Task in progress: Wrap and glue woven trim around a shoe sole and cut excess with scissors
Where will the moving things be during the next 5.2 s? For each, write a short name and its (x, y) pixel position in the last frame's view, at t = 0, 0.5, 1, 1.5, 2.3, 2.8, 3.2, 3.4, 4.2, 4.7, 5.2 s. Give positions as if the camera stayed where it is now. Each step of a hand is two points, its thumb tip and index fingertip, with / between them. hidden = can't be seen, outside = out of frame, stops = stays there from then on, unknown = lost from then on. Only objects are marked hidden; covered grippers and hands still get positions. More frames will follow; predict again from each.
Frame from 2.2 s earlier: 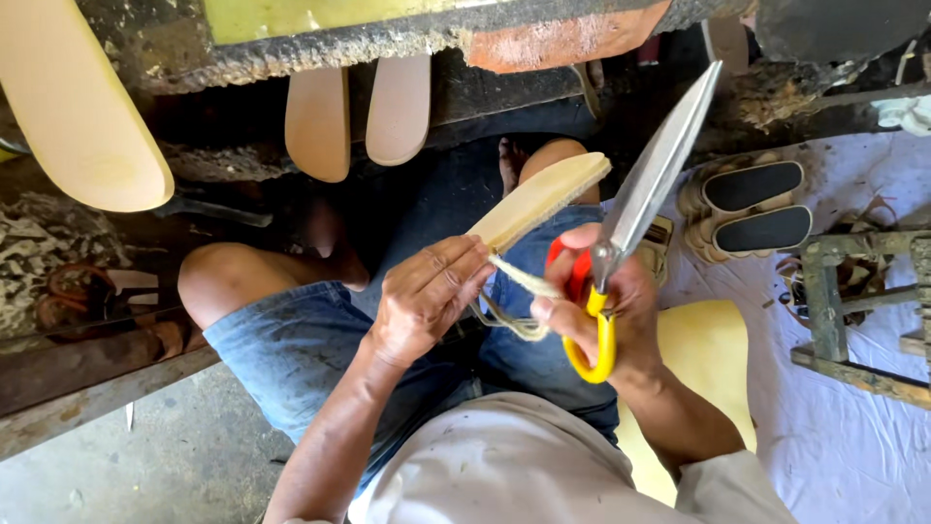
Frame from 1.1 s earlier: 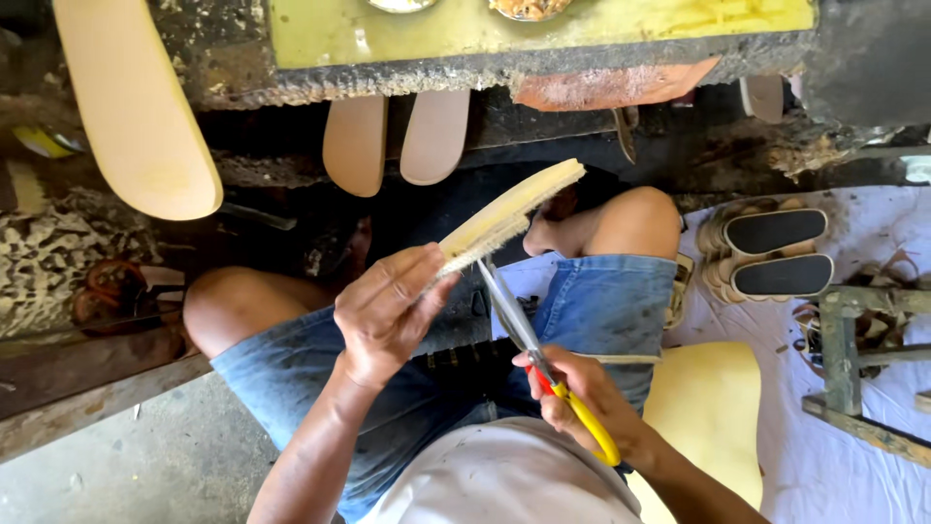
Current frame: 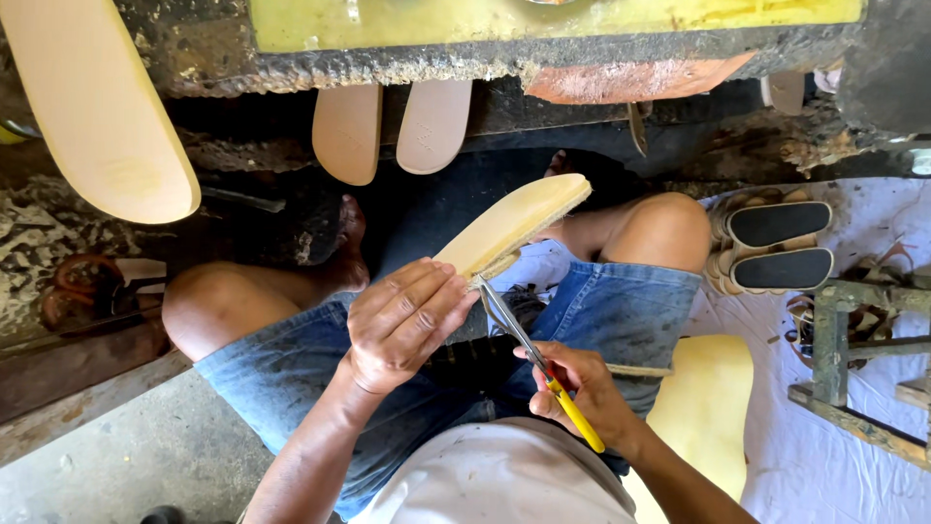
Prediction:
beige shoe sole with woven edging: (502, 233) (496, 242) (480, 230) (470, 223) (330, 267) (338, 264) (480, 255) (493, 261) (410, 269) (431, 274) (422, 211)
scissors with yellow and red handles: (538, 360) (531, 353) (501, 300) (490, 277) (535, 141) (535, 94) (551, 112) (551, 112) (536, 89) (539, 145) (452, 271)
left hand: (474, 301)/(465, 289) (470, 283)/(459, 272) (468, 262)/(462, 248) (463, 252)/(457, 239) (308, 324)/(296, 325) (311, 333)/(289, 328) (430, 313)/(421, 308) (452, 309)/(450, 303) (393, 267)/(381, 250) (426, 258)/(418, 244) (407, 209)/(405, 198)
right hand: (531, 399)/(517, 354) (519, 387)/(513, 349) (485, 330)/(479, 302) (474, 311)/(471, 272) (524, 145)/(533, 164) (526, 101)/(551, 102) (462, 308)/(461, 270) (466, 320)/(459, 306) (518, 125)/(538, 80) (549, 158)/(555, 130) (461, 294)/(448, 267)

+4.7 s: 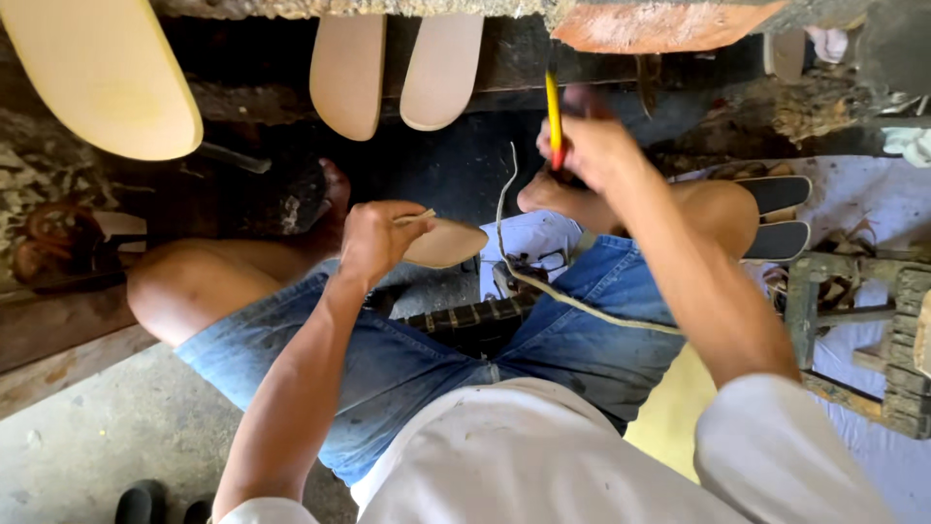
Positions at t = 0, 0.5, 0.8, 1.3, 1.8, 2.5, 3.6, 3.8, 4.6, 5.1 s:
beige shoe sole with woven edging: (436, 243) (443, 169) (448, 191) (448, 200) (411, 255) (415, 256) (509, 167) (547, 180) (403, 208) (321, 188)
scissors with yellow and red handles: (554, 109) (473, 223) (471, 216) (471, 225) (444, 244) (457, 253) (560, 58) stops
left hand: (432, 225)/(422, 212) (428, 166)/(425, 154) (440, 170)/(438, 162) (444, 181)/(439, 170) (419, 214)/(419, 208) (419, 218)/(417, 211) (455, 228)/(433, 203) (486, 222)/(477, 189) (367, 150)/(409, 120) (200, 132)/(279, 175)
right hand: (559, 125)/(566, 96) (478, 258)/(460, 232) (464, 239)/(452, 217) (469, 244)/(450, 234) (435, 239)/(436, 261) (442, 242)/(446, 266) (605, 98)/(572, 102) (586, 164)/(626, 102) (390, 173)/(375, 97) (310, 171)/(338, 67)

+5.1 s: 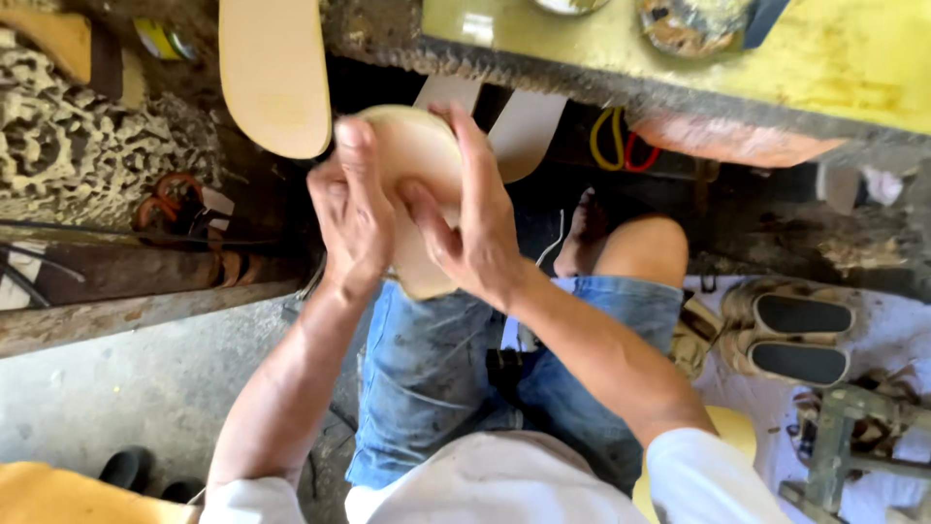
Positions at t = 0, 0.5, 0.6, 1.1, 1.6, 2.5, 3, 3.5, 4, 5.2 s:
beige shoe sole with woven edging: (415, 196) (387, 202) (467, 243) (554, 262) (581, 261) (516, 308) (518, 272) (551, 268) (547, 272) (508, 309)
left hand: (348, 131)/(384, 179) (264, 201)/(330, 181) (313, 232)/(389, 204) (534, 265)/(529, 262) (548, 259)/(560, 226) (457, 179)/(495, 192) (417, 171)/(459, 176) (507, 284)/(511, 242) (523, 294)/(523, 279) (437, 359)/(462, 326)
right hand: (406, 182)/(455, 106) (456, 244)/(466, 181) (521, 245)/(512, 200) (579, 264)/(565, 259) (631, 221)/(655, 171) (532, 324)/(517, 278) (555, 323)/(548, 249) (589, 279)/(591, 242) (568, 285)/(570, 264) (628, 205)/(633, 192)

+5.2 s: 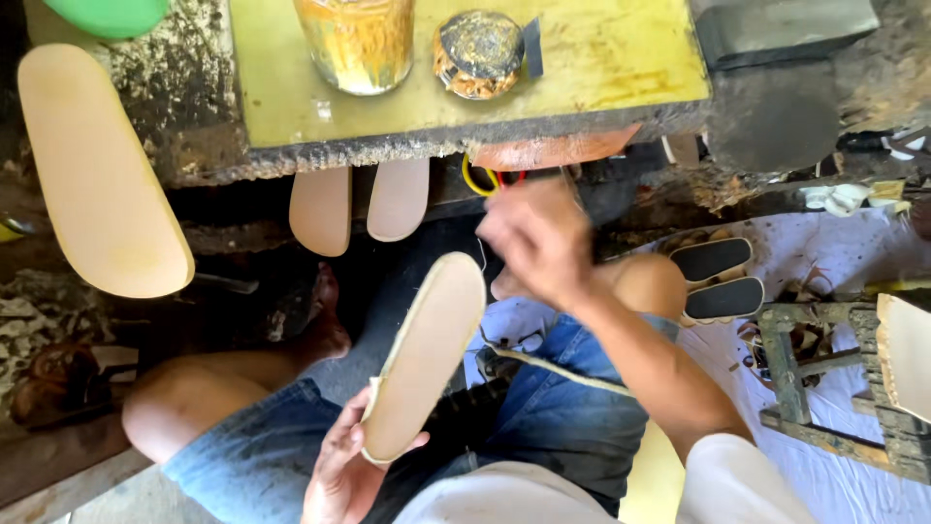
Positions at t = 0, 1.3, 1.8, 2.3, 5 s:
beige shoe sole with woven edging: (425, 354) (386, 271) (403, 340) (391, 348) (369, 312)
flat dark gray glue spreader: (532, 48) (417, 350) outside outside hidden
left hand: (367, 427)/(388, 385) (427, 377)/(397, 333) (384, 417)/(379, 377) (389, 423)/(376, 395) (364, 361)/(367, 358)
right hand: (483, 230)/(484, 217) (435, 358)/(417, 339) outside outside unknown

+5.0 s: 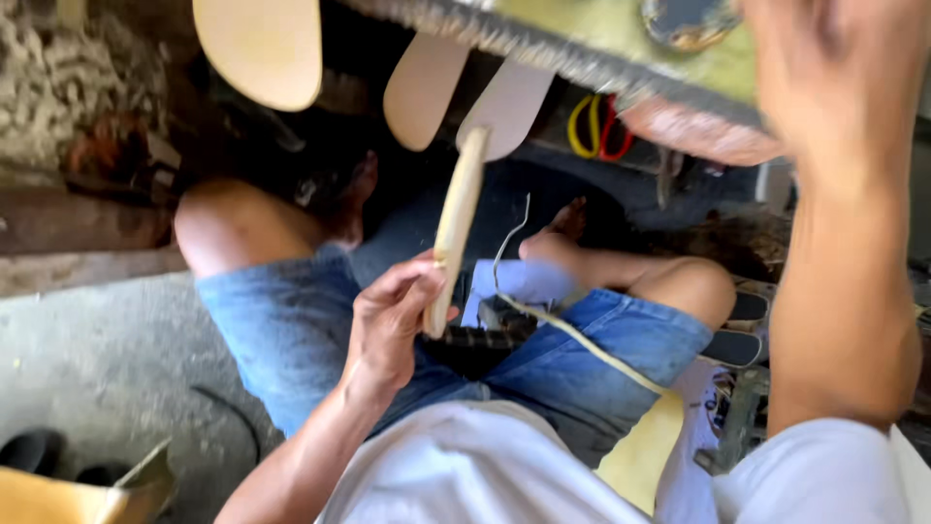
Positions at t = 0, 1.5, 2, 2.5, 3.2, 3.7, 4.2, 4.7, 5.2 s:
beige shoe sole with woven edging: (455, 233) (497, 256) (501, 253) (499, 254) (497, 253) (493, 234) (466, 200) (461, 198) (505, 244)
flat dark gray glue spreader: hidden (515, 258) (512, 260) (517, 257) (517, 258) (520, 259) (523, 281) (517, 282) (537, 264)
left hand: (434, 278)/(434, 276) (479, 304)/(481, 299) (481, 305)/(482, 300) (478, 303)/(480, 297) (479, 303)/(479, 295) (480, 304)/(480, 297) (472, 315)/(472, 313) (472, 313)/(472, 306) (475, 300)/(471, 293)

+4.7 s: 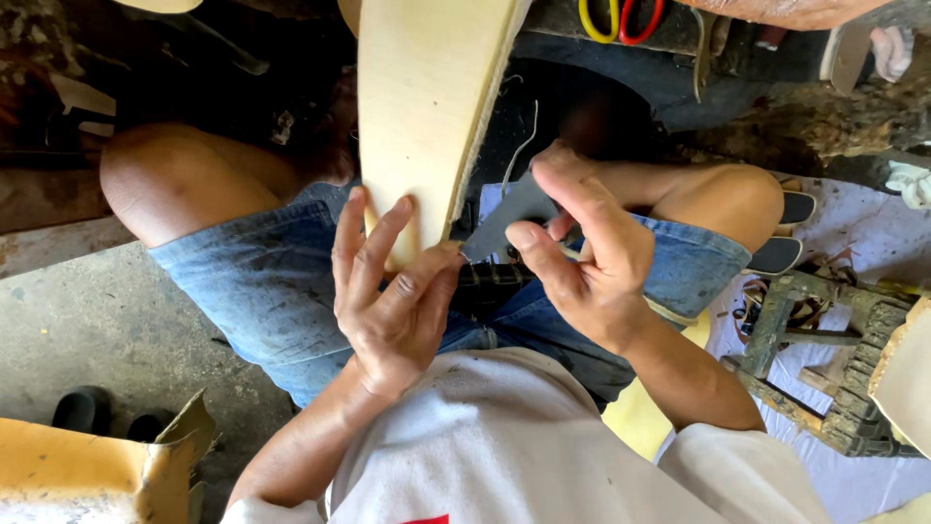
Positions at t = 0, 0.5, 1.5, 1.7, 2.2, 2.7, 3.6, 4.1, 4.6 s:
beige shoe sole with woven edging: (429, 109) (496, 165) (480, 186) (465, 211) (409, 146) (440, 132) (416, 114) (426, 121) (425, 122)
flat dark gray glue spreader: (509, 215) (535, 190) (656, 70) outside hidden hidden hidden hidden hidden
left hand: (458, 257)/(456, 248) (463, 239)/(459, 229) (443, 235)/(446, 224) (415, 253)/(426, 237) (421, 229)/(403, 210) (362, 124)/(381, 120) (422, 89)/(378, 69) (424, 89)/(388, 74) (425, 92)/(387, 75)
right hand: (534, 215)/(554, 167) (546, 192)/(569, 140) (668, 72)/outside outside (510, 225)/(534, 190) (505, 251)/(524, 221) (458, 211)/(474, 173) (466, 202)/(481, 179) (464, 199)/(489, 182)

